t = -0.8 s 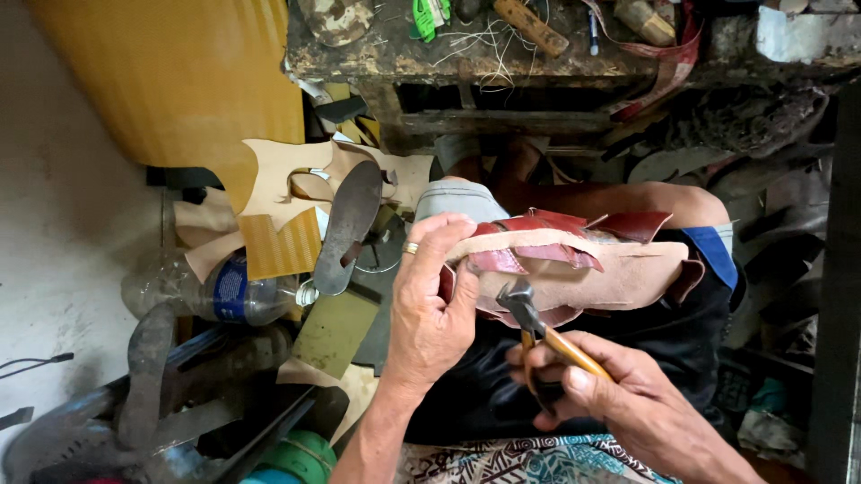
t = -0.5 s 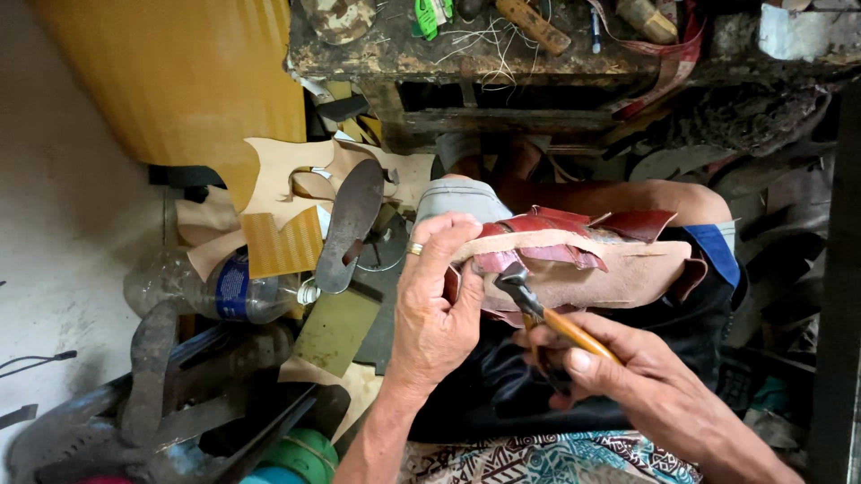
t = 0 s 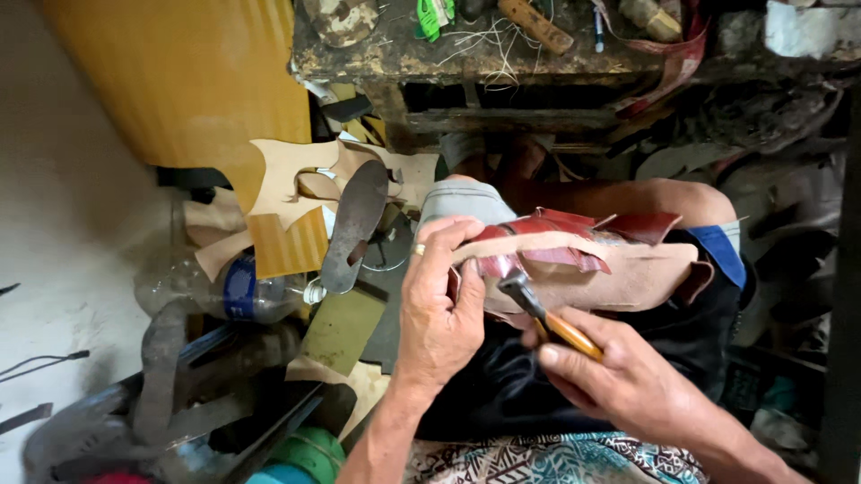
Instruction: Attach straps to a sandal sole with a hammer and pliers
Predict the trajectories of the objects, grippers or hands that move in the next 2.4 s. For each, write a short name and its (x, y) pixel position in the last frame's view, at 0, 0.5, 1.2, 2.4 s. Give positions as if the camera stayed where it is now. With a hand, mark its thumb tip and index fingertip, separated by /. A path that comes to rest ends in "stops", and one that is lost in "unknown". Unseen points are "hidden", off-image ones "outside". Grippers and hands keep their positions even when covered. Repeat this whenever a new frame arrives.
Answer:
red leather strap sandal: (579, 266) (573, 267) (564, 257) (598, 255)
orange-handled lasting pliers: (543, 316) (536, 348) (524, 353) (581, 337)
left hand: (472, 260)/(480, 228) (470, 280)/(475, 243) (476, 289)/(466, 269) (513, 270)/(522, 245)
right hand: (541, 350)/(528, 352) (523, 379)/(525, 383) (523, 379)/(514, 339) (574, 367)/(556, 376)

